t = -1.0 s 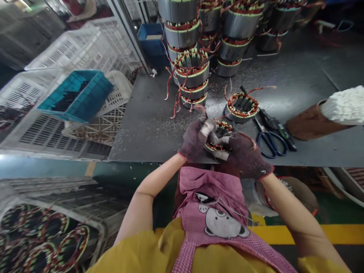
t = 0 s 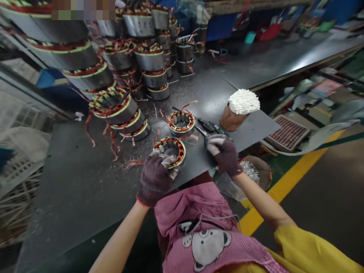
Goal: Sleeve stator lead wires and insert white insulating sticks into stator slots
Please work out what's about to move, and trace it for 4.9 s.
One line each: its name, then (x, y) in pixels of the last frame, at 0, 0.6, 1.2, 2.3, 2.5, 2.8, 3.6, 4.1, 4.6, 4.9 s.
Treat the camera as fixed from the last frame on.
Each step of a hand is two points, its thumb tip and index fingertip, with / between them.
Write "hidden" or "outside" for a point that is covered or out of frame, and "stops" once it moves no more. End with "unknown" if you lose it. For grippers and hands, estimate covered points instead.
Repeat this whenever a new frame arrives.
white insulating stick: hidden (255, 112) (193, 174) (186, 163) (186, 164) (188, 164) (191, 149) (198, 144) (206, 136) (205, 135)
left hand: (174, 164)/(173, 160) (178, 158)/(175, 157) (181, 166)/(178, 153) (183, 159)/(182, 159) (184, 158)/(183, 160) (185, 162)/(184, 161) (184, 160)/(178, 150) (189, 168)/(183, 156) (183, 168)/(180, 165) (184, 168)/(183, 162)
right hand: (208, 144)/(206, 143) (266, 113)/(263, 113) (212, 199)/(210, 198) (190, 167)/(189, 166) (188, 167)/(188, 168) (186, 163)/(189, 166) (187, 157)/(194, 164) (190, 162)/(181, 160) (251, 122)/(249, 119) (261, 110)/(258, 112)

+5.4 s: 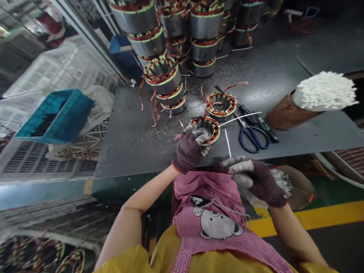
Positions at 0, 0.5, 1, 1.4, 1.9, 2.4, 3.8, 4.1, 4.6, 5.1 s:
white insulating stick: (240, 117) (241, 120) (242, 120) (242, 120) (241, 120) (242, 121) (225, 107) (222, 102) (218, 101) (218, 101)
white insulating stick: (228, 143) (216, 143) (208, 138) (215, 149) (214, 147) (217, 145) (199, 127) (205, 124) stops
white insulating stick: hidden hidden hidden hidden hidden hidden (344, 114) (233, 137) (220, 160) (215, 143)
left hand: (208, 145)/(206, 139) (207, 146)/(203, 145) (210, 148)/(205, 143) (212, 142)/(210, 138) (213, 143)/(210, 145) (214, 141)/(211, 142) (204, 147)/(205, 144) (211, 147)/(211, 141) (211, 146)/(212, 136) (211, 144)/(211, 136)
right hand: (233, 176)/(229, 176) (220, 176)/(219, 174) (213, 162)/(213, 162) (216, 153)/(214, 152) (213, 145)/(215, 148) (228, 141)/(222, 149) (297, 113)/(301, 105) (241, 165)/(239, 165) (234, 190)/(231, 188) (219, 153)/(216, 152)

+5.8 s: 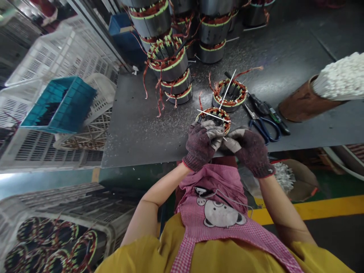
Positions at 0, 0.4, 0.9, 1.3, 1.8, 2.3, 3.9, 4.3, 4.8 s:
copper-wound stator: (214, 124) (214, 123) (213, 123) (214, 123) (214, 123) (214, 124) (215, 128) (214, 128) (223, 109)
blue-handled scissors: (260, 124) (260, 124) (260, 124) (256, 131) (273, 136) (269, 135) (261, 130) (262, 128) (262, 126)
white insulating stick: (225, 139) (237, 126) (223, 118) (219, 114) (225, 117) (228, 114) hidden hidden hidden
left hand: (222, 138)/(222, 136) (222, 136)/(221, 135) (220, 137)/(221, 130) (218, 131)/(219, 125) (221, 138)/(220, 130) (220, 141)/(221, 133) (212, 141)/(216, 139) (211, 142)/(214, 139) (178, 133)/(176, 129)
right hand: (222, 139)/(224, 141) (246, 132)/(242, 129) (229, 133)/(226, 135) (263, 145)/(261, 138) (275, 147)/(281, 139) (275, 147)/(280, 138) (261, 134)/(266, 136) (226, 129)/(224, 120) (213, 120)/(218, 117)

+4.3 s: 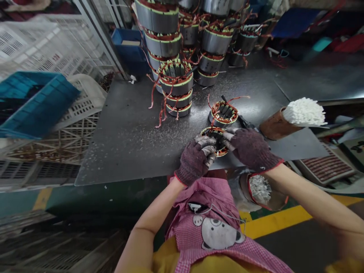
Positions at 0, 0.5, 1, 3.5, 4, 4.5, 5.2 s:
copper-wound stator: (215, 142) (223, 126) (229, 105) stops
copper-wound stator: (176, 77) (176, 77) (176, 77) (215, 144) (219, 142) (213, 137) (212, 137)
left hand: (212, 155)/(215, 152) (180, 146)/(178, 141) (187, 146)/(188, 143) (200, 111)/(199, 122) (218, 159)/(221, 147) (214, 149)/(216, 143) (215, 149)/(217, 141)
right hand: (224, 144)/(221, 135) (215, 134)/(217, 133) (216, 116)/(222, 107) (211, 155)/(210, 149) (217, 154)/(216, 153) (292, 134)/(291, 134) (327, 136)/(316, 134)

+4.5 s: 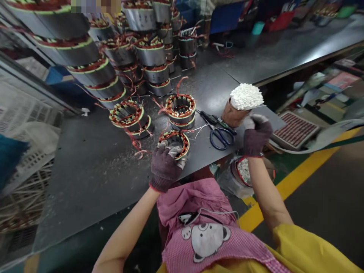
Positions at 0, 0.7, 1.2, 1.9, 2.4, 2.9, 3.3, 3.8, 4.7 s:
white insulating stick: hidden (260, 114) (194, 167) (189, 155) (190, 157) (191, 149) (193, 141) (211, 127) (202, 126)
left hand: (182, 156)/(180, 151) (183, 156)/(180, 149) (184, 157)/(180, 145) (187, 151)/(185, 152) (188, 154)/(187, 154) (190, 153)/(187, 151) (190, 152)/(183, 142) (187, 164)/(182, 157) (185, 159)/(183, 152)
right hand: (244, 119)/(244, 118) (264, 115)/(258, 114) (210, 188)/(208, 190) (192, 160)/(192, 160) (187, 156)/(191, 158) unknown

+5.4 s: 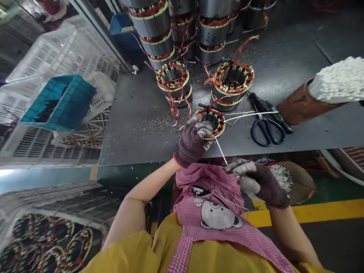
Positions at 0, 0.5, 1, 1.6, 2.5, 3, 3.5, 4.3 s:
copper-wound stator: (209, 124) (210, 125) (210, 124) (211, 124) (211, 126) (210, 127) (202, 130) (199, 129)
white insulating stick: (251, 114) (251, 114) (252, 114) (252, 114) (241, 120) (252, 121) (193, 101) (189, 98)
white insulating stick: (221, 151) (215, 127) (218, 140) (219, 141) (230, 140) (209, 117) (179, 127) (176, 124)
left hand: (212, 140)/(209, 138) (214, 136)/(212, 128) (218, 134)/(215, 136) (217, 135)/(217, 134) (219, 136)/(217, 131) (204, 145)/(206, 135) (190, 125)/(198, 123) (181, 125)/(192, 123)
right hand: (236, 178)/(233, 177) (219, 147)/(216, 146) (219, 143)/(218, 145) (218, 140)/(219, 142) (255, 125)/(253, 131) (230, 134)/(229, 136) (221, 132)/(221, 125) (215, 125)/(213, 118)

